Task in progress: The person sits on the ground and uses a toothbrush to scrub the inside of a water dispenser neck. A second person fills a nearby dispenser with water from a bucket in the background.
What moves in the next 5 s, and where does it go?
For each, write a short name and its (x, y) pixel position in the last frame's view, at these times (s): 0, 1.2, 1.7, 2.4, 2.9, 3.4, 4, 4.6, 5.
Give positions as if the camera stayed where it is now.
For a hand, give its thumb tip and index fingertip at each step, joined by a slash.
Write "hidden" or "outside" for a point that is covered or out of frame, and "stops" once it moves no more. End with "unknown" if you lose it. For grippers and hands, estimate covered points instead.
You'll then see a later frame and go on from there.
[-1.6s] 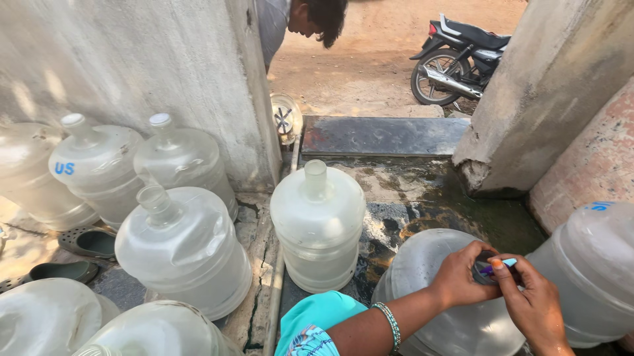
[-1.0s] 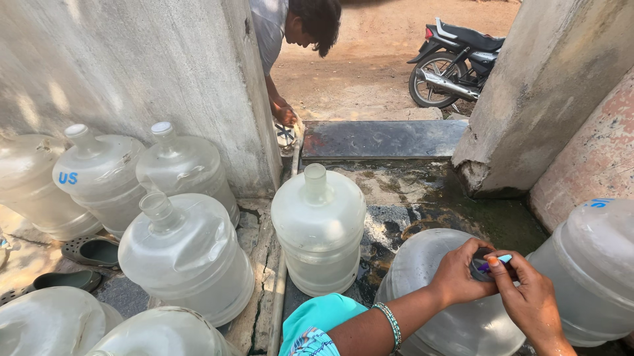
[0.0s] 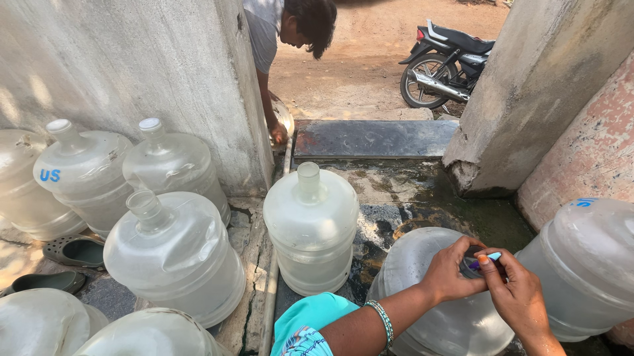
purple and teal toothbrush: (481, 261) (488, 253) (491, 258) (485, 260) (492, 262) (504, 270) (503, 263) (503, 286) (545, 292)
large translucent water jug: (441, 293) (450, 291) (451, 295) (447, 295) (447, 293) (450, 293) (451, 290) (455, 299) (453, 298)
left hand: (494, 280)/(482, 248) (498, 262)/(498, 255) (502, 269)/(503, 259) (497, 269)/(499, 260) (500, 273)/(501, 258) (511, 283)/(517, 259) (499, 283)/(503, 258) (508, 313)/(510, 275) (516, 312)/(515, 279)
right hand: (483, 260)/(479, 255) (529, 250)/(536, 241) unknown

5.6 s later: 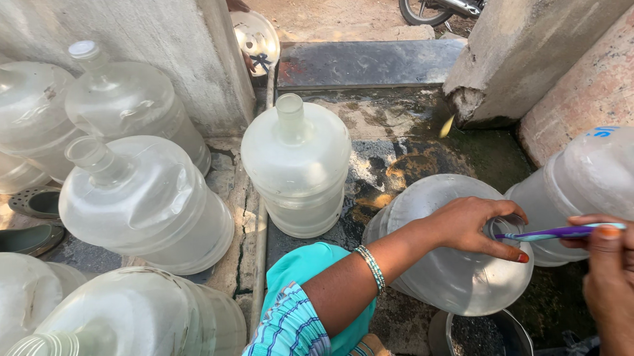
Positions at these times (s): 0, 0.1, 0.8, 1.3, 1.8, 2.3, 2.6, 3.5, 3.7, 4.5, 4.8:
purple and teal toothbrush: (551, 234) (565, 242) (505, 228) (498, 227) (495, 227) (491, 228) (488, 225) (492, 216) (516, 217) (548, 233) (495, 221)
large translucent water jug: (451, 244) (450, 242) (447, 241) (446, 243) (444, 243) (442, 244) (441, 242) (438, 241) (440, 241) (443, 245) (439, 240)
left hand: (518, 262)/(519, 224) (516, 261)/(518, 224) (507, 260)/(508, 218) (503, 261)/(501, 221) (501, 260)/(499, 220) (498, 261)/(496, 223) (495, 258)/(491, 223) (496, 248)/(496, 213) (499, 252)/(497, 216) (498, 259)/(499, 233) (492, 248)/(497, 223)
right hand: (598, 229)/(578, 230) (631, 235)/(605, 233) (523, 221)/(508, 220) (515, 219)/(499, 218) (512, 219)/(497, 218) (508, 219)/(493, 219) (501, 216)/(489, 216) (506, 204)/(497, 208) (545, 202)/(531, 202) (588, 216)/(569, 219) (507, 213)/(502, 210)

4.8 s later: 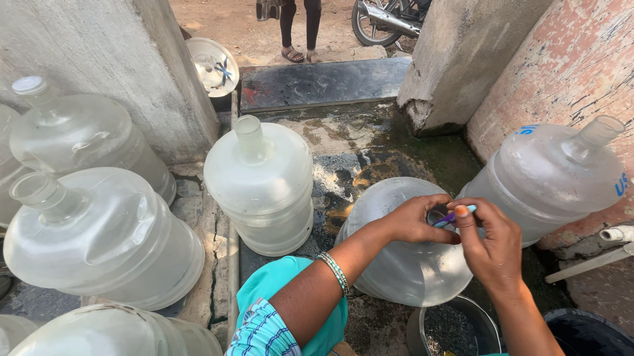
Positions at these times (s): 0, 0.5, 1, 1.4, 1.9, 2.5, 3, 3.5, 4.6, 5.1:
purple and teal toothbrush: (452, 217) (487, 223) (490, 214) (500, 216) (484, 215) (487, 212) (516, 206) (529, 207) (474, 208) (494, 209)
large translucent water jug: (406, 241) (408, 241) (418, 240) (425, 240) (428, 239) (433, 232) stops
left hand: (454, 243)/(456, 219) (458, 244)/(461, 223) (479, 244)/(478, 220) (490, 246)/(494, 220) (494, 246)/(500, 212) (486, 245)/(491, 219) (477, 234)/(480, 214) (478, 237)/(480, 215) (475, 235)/(479, 210) (475, 241)/(480, 218)
right hand: (460, 207)/(456, 205) (518, 209)/(506, 209) (515, 201)/(501, 204) (523, 205)/(509, 208) (499, 199)/(492, 204) (502, 197)/(492, 203) (542, 194)/(528, 198) (572, 194)/(556, 198) (494, 197)/(484, 201) (515, 197)/(503, 201)

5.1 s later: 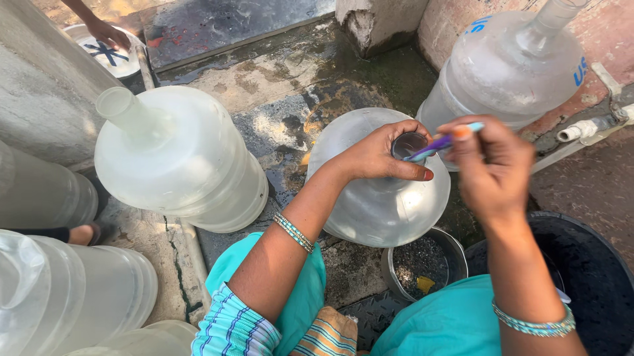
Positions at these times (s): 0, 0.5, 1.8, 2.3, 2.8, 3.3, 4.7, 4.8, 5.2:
purple and teal toothbrush: (438, 144) (481, 156) (448, 158) (419, 149) (411, 141) (414, 145) (415, 159) (419, 157) (433, 142)
left hand: (426, 180)/(429, 150) (432, 189)/(438, 160) (419, 188)/(428, 161) (429, 175)/(438, 139) (415, 163)/(402, 123) (414, 180)/(419, 136) (396, 189)/(428, 141) (397, 190)/(428, 144) (396, 182)/(419, 142)
right hand: (459, 127)/(448, 133) (516, 135)/(493, 140) (475, 135)/(459, 147) (421, 134)/(418, 141) (415, 124)/(412, 130) (421, 127)/(416, 135) (418, 140)/(418, 145) (430, 134)/(423, 141) (458, 124)/(446, 133)

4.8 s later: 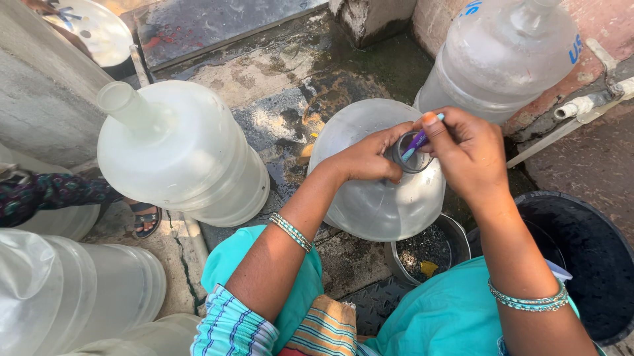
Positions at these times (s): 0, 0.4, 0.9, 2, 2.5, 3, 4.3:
purple and teal toothbrush: (417, 141) (430, 127) (430, 143) (413, 151) (404, 151) (403, 153) (395, 149)
large translucent water jug: (376, 170) (371, 166) (373, 172) (371, 173) (370, 172) (368, 172) (362, 176)
left hand: (397, 176)/(426, 129) (395, 168)/(416, 127) (392, 180)/(422, 140) (383, 183)/(416, 143) (383, 181)/(416, 137) (378, 181)/(410, 145) (389, 186)/(397, 134)
right hand: (427, 118)/(421, 126) (455, 107)/(443, 117) (444, 120)/(431, 133) (420, 126)/(417, 138) (407, 129)/(407, 139) (408, 135)/(406, 145) (401, 122)/(398, 136)

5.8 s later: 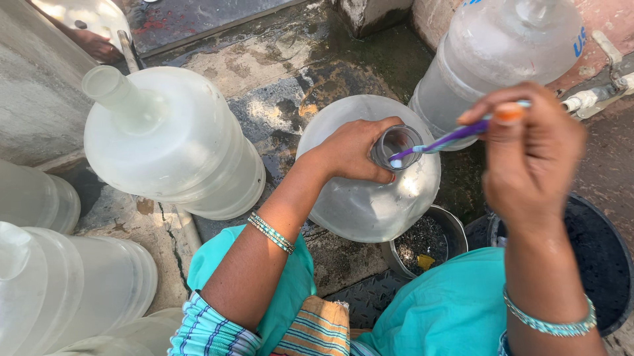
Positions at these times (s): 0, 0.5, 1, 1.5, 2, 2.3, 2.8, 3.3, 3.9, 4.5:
purple and teal toothbrush: (452, 136) (407, 146) (406, 149) (402, 170) (421, 131) (424, 140) (416, 152) (406, 125) (394, 144) (429, 128)
large translucent water jug: (368, 168) (369, 170) (369, 171) (369, 181) (366, 170) (365, 171) (374, 176) (366, 159) (361, 165) (370, 161)
left hand: (388, 181)/(404, 131) (387, 184)/(402, 137) (383, 186)/(404, 142) (389, 211)/(393, 175) (407, 188)/(405, 134) (404, 187)/(405, 139) (403, 196)/(412, 138) (393, 176)/(389, 100) (382, 183)/(395, 121) (375, 182)/(397, 108)
right hand: (489, 105)/(465, 122) (414, 119)/(412, 132) (408, 131)/(410, 141) (394, 158)/(401, 163) (450, 113)/(429, 119) (449, 118)/(430, 127) (424, 126)/(418, 138) (412, 105)/(405, 117) (394, 133)/(394, 126) (451, 102)/(442, 114)

